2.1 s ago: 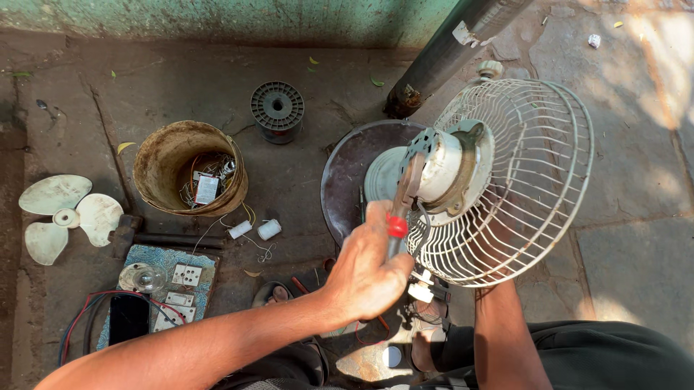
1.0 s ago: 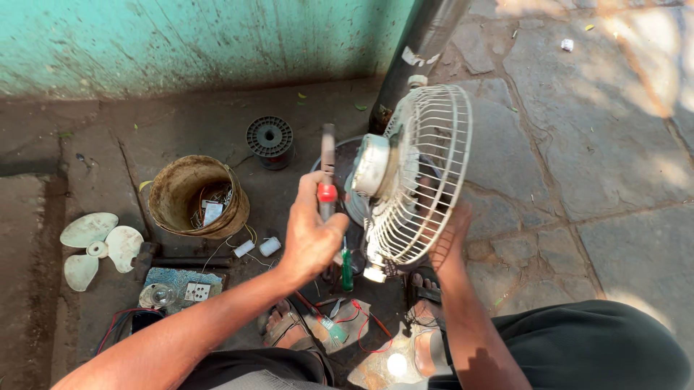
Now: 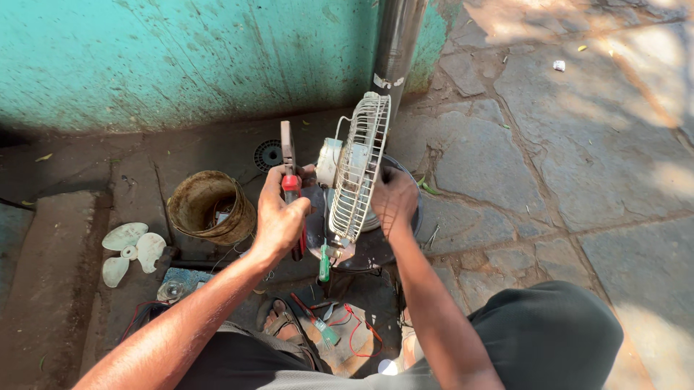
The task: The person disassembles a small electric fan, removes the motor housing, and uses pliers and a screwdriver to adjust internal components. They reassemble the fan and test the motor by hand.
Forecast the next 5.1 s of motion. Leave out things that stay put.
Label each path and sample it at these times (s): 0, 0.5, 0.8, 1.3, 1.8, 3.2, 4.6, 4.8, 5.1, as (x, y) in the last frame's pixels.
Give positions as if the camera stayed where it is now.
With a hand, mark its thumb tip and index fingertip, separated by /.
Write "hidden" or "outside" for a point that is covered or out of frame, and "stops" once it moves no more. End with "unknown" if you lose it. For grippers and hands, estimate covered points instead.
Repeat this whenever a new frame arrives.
red and black pliers: (291, 178) (403, 246) (457, 218) (409, 196) (409, 213) (414, 196) (416, 195) (414, 198) (415, 201)
left hand: (303, 201)/(298, 173) (383, 248)/(401, 224) (304, 122)/(314, 132) (331, 140)/(339, 140) (332, 147)/(336, 145) (338, 146)/(340, 145) stops
right hand: (379, 159)/(383, 177) (381, 320)/(377, 264) (464, 265)/(452, 247) (432, 230)/(425, 197) (450, 238)/(422, 217) (447, 224)/(430, 200) (452, 230)/(421, 198) (447, 223)/(428, 204) (441, 211)/(441, 207)

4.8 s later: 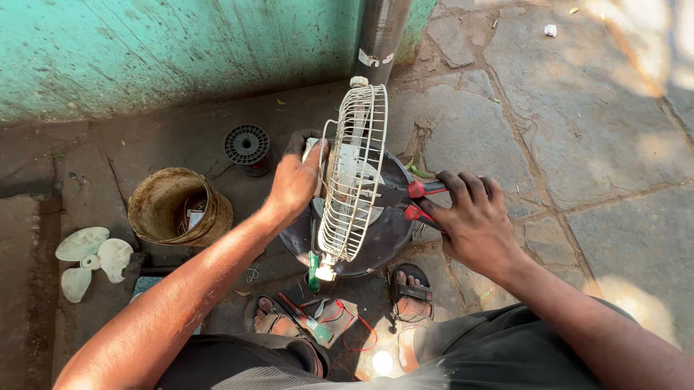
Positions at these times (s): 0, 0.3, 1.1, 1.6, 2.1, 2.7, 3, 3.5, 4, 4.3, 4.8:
red and black pliers: (410, 199) (410, 201) (413, 203) (407, 203) (409, 205) (411, 207) (409, 214) (407, 207) (408, 206) (408, 213) (413, 167)
left hand: (321, 143)/(324, 140) (321, 143)/(322, 142) (323, 142)/(325, 138) (323, 142)/(326, 140) (324, 142)/(325, 139) (324, 144)/(324, 140) (324, 141)/(325, 137) (322, 140)/(327, 140) (322, 142)/(325, 141) (325, 140)/(327, 137) (322, 145)/(308, 156)
right hand: (446, 226)/(427, 207) (440, 212)/(439, 207) (450, 240)/(422, 205) (446, 240)/(429, 214) (446, 237)/(424, 208) (452, 243)/(433, 216) (456, 245)/(428, 230) (446, 239)/(422, 209) (448, 244)/(438, 210) (457, 245)/(431, 238) (448, 203)/(424, 170)

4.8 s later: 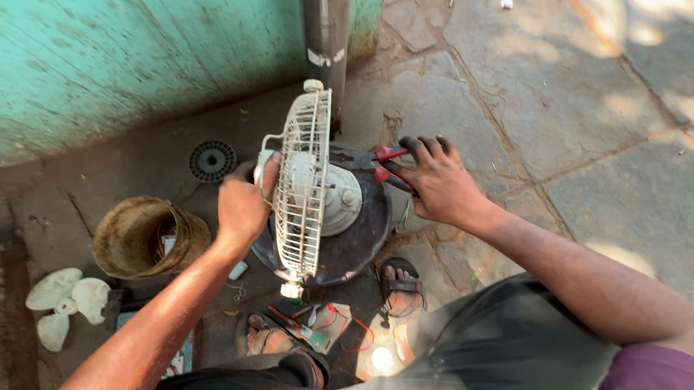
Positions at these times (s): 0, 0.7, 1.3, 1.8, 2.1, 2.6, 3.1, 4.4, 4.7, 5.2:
red and black pliers: (380, 164) (371, 185) (375, 170) (367, 187) (389, 159) (342, 136) (339, 135) (370, 174) (369, 177) (378, 163)
right hand: (420, 196)/(390, 165) (415, 197)/(396, 189) (409, 191)/(387, 170) (414, 197)/(386, 182) (381, 191)/(379, 175) (319, 170)/(325, 164) (319, 165)/(327, 171) (405, 192)/(386, 174) (411, 199)/(393, 185) (417, 189)/(389, 164)

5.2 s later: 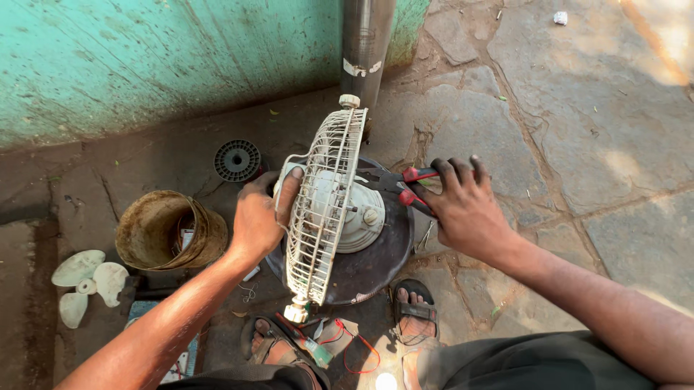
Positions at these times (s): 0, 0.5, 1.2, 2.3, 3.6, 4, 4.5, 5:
red and black pliers: (406, 185) (393, 207) (397, 196) (399, 196) (398, 201) (403, 207) (405, 200) (400, 203)
right hand: (445, 218)/(417, 188) (434, 224)/(417, 206) (439, 212)/(430, 190) (445, 230)/(411, 204) (441, 235)/(414, 201) (454, 238)/(416, 216) (445, 240)/(418, 207) (443, 246)/(414, 209)

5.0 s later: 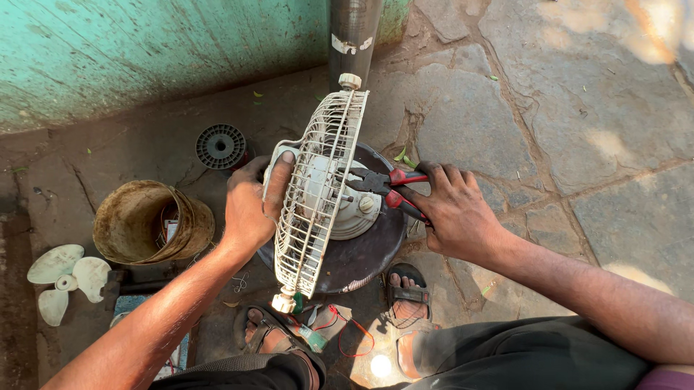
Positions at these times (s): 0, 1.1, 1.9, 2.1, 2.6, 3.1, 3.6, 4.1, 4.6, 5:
red and black pliers: (393, 187) (394, 186) (399, 198) (418, 181) (390, 217) (391, 233) (397, 241) (368, 239) (362, 244) (362, 244)
left hand: (287, 158)/(287, 167) (289, 157)/(287, 166) (289, 159)/(286, 166) (291, 157)/(286, 165) (292, 150)/(295, 154) (291, 154)/(294, 161) (293, 151)/(294, 157) (296, 146)/(293, 156) stops
right hand: (437, 230)/(406, 193) (432, 221)/(406, 191) (444, 231)/(417, 218) (461, 226)/(429, 203) (433, 265)/(406, 227) (442, 273)/(406, 251) (443, 299)/(407, 272) (367, 229)/(372, 231) (355, 171)/(357, 197) (357, 174)/(353, 208)

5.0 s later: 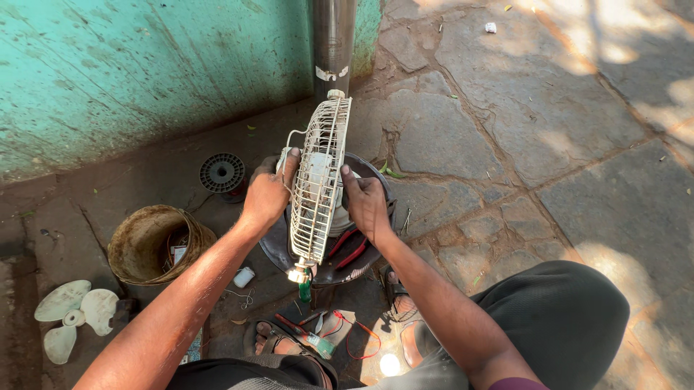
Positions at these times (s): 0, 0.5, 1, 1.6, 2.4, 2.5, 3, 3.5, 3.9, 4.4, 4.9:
long thin metal bolt: hidden hidden hidden (405, 223) (435, 201) (455, 166) (292, 193) (230, 144) (245, 145) (262, 147) (263, 152)
long thin metal bolt: hidden hidden hidden (410, 220) (439, 200) (460, 163) (311, 196) (409, 163) (354, 185) hidden hidden
left hand: (297, 146)/(292, 161) (297, 146)/(294, 162) (296, 147)/(292, 163) (266, 161)/(282, 171) (233, 169)/(219, 152) (241, 163)/(223, 144) (296, 191)/(299, 177) (224, 118)/(212, 103) (242, 117)/(230, 106) (268, 131)/(264, 118) (269, 147)/(269, 138)
right hand: (347, 169)/(347, 201) (339, 178)/(336, 197) (340, 190)/(344, 179) (429, 158)/(432, 158) (425, 187)/(426, 196) (444, 159)/(440, 163) (350, 192)/(348, 180) (435, 155)/(429, 140) (363, 172)/(354, 165) (345, 184)/(341, 177) (331, 186)/(328, 181)

